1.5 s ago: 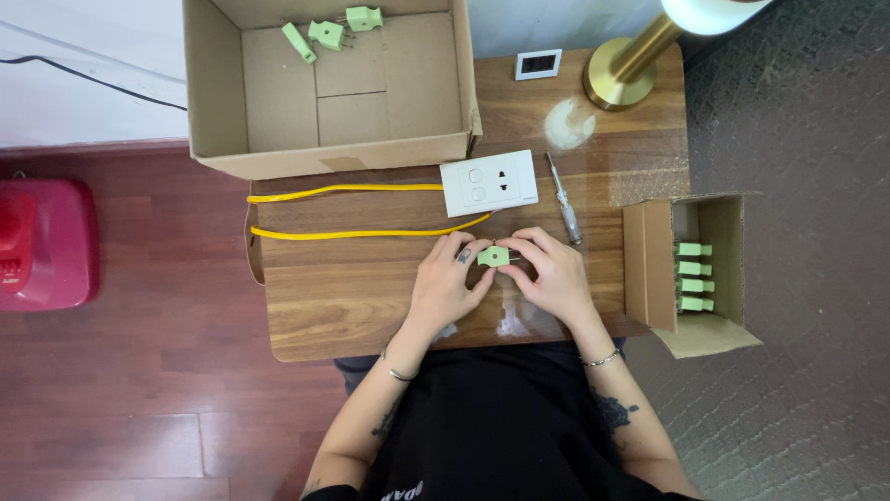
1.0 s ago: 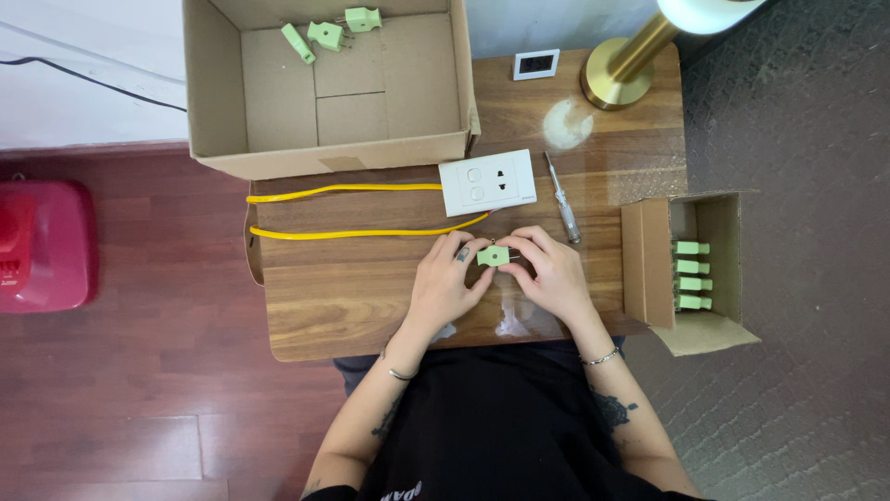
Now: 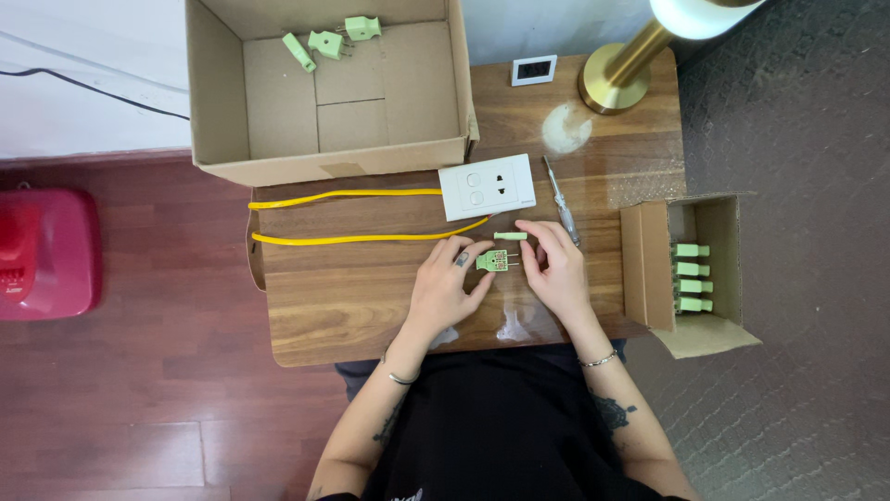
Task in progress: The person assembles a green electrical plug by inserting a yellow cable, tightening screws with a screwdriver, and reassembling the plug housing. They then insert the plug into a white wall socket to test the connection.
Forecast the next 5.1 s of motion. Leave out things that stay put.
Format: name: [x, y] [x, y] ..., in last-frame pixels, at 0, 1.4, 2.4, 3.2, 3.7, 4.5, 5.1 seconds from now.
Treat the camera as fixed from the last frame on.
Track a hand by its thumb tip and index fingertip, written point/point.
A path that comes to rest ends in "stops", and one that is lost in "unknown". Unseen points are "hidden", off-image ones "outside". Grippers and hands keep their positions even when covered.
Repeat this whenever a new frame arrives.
right hand: [524, 242]/[517, 225] [526, 241]/[516, 233] [510, 254]/[511, 255] [516, 249]/[516, 250] [523, 246]/[519, 245] [509, 265]/[510, 263] [517, 258]/[517, 259]

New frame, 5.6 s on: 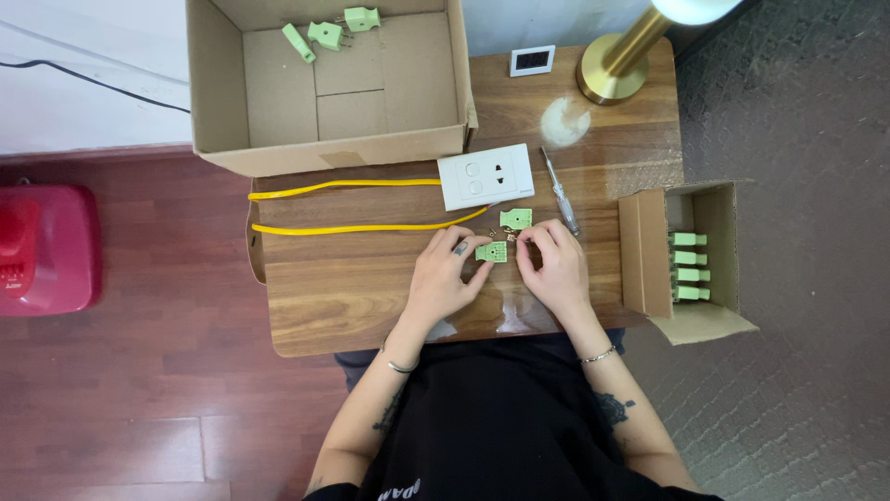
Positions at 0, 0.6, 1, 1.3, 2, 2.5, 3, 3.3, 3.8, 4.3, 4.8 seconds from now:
yellow cable: [348, 228] [348, 228] [351, 229] [351, 241] stops
left hand: [488, 263]/[489, 243] [471, 246]/[479, 232] [463, 231]/[474, 219] [458, 240]/[468, 230] [466, 264]/[469, 259] [471, 258]/[473, 255] stops
right hand: [523, 242]/[522, 241] [507, 253]/[510, 243] [499, 261]/[504, 240] [499, 260]/[502, 240] [498, 258]/[501, 238] [498, 258]/[502, 238] [499, 258]/[502, 238] [499, 258]/[502, 238] [514, 247]/[515, 241] [518, 244]/[519, 243] [511, 249]/[512, 251]

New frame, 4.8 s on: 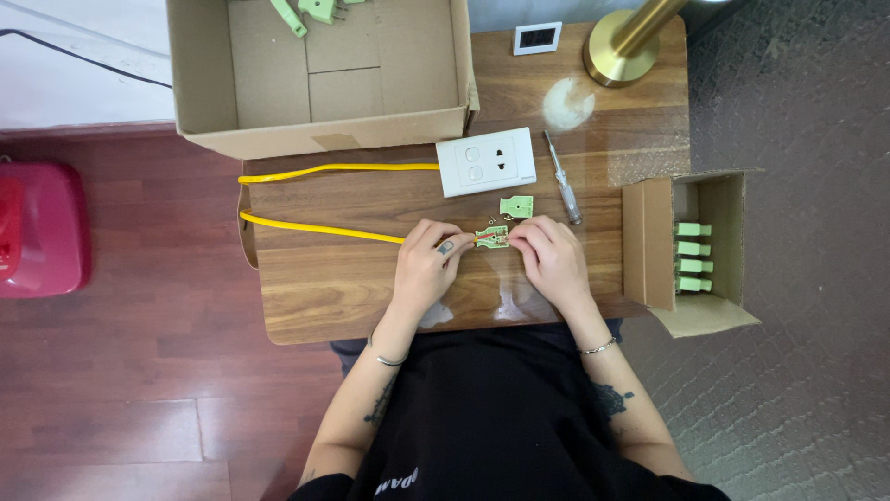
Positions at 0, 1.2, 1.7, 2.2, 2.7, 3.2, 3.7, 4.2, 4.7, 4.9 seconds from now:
right hand: [510, 237]/[512, 240] [521, 229]/[511, 223] [524, 226]/[520, 223] [525, 222]/[524, 220] [515, 229]/[516, 231] [517, 229]/[516, 230] [519, 229]/[511, 230] [504, 237]/[506, 232] stops

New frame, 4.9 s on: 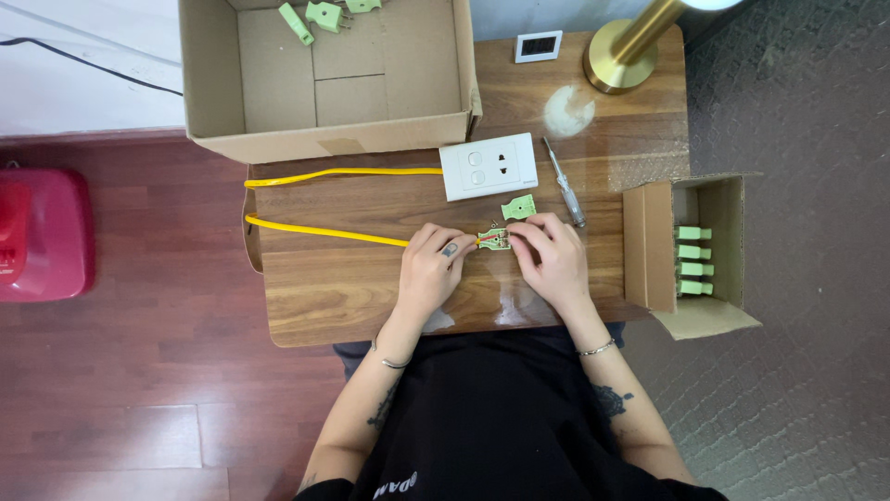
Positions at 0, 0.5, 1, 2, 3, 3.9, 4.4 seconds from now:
green plug cover half: [519, 207] [517, 209] [521, 210] [521, 210] [495, 241] stops
right hand: [511, 236]/[509, 229] [531, 222]/[523, 206] [527, 223]/[534, 216] [528, 221]/[537, 199] [499, 251]/[500, 227] [498, 253]/[498, 231] [498, 253]/[498, 236]

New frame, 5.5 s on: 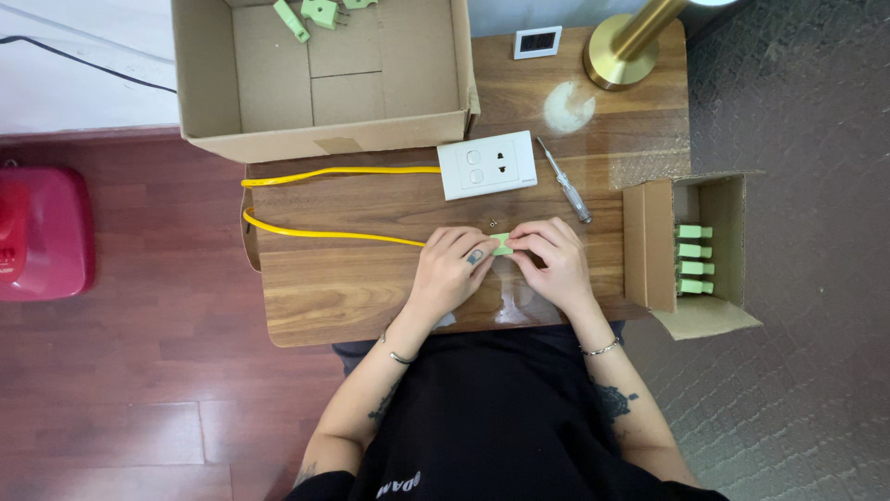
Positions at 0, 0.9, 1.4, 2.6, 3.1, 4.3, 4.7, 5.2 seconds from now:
left hand: [489, 252]/[494, 247] [479, 258]/[492, 254] [473, 241]/[487, 238] [474, 229]/[472, 227] [477, 240]/[477, 237] [488, 255]/[488, 252] [479, 257]/[493, 246] [478, 257]/[491, 251]

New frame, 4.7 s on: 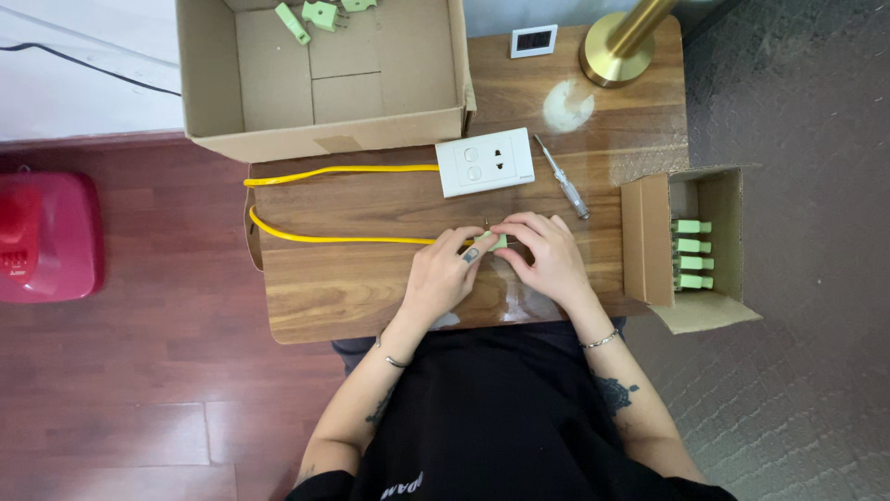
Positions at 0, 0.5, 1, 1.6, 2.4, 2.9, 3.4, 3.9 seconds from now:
green plug base half: [498, 244] [495, 247] [496, 245] [499, 243] [478, 208] [481, 209] [486, 218] [486, 215]
green plug cover half: [498, 241] [495, 244] [496, 243] [499, 245] [479, 211] [482, 212] [487, 220] [487, 218]
left hand: [477, 254]/[490, 243] [476, 254]/[488, 247] [469, 256]/[484, 251] [485, 253]/[494, 240] [472, 222]/[472, 212] [478, 225]/[477, 209] [488, 234]/[489, 218] [485, 230]/[482, 218]
right hand: [495, 249]/[496, 231] [495, 252]/[493, 233] [494, 253]/[495, 235] [496, 255]/[491, 232] [488, 228]/[494, 217] [498, 215]/[497, 217] [492, 218]/[501, 219] [546, 194]/[546, 189]

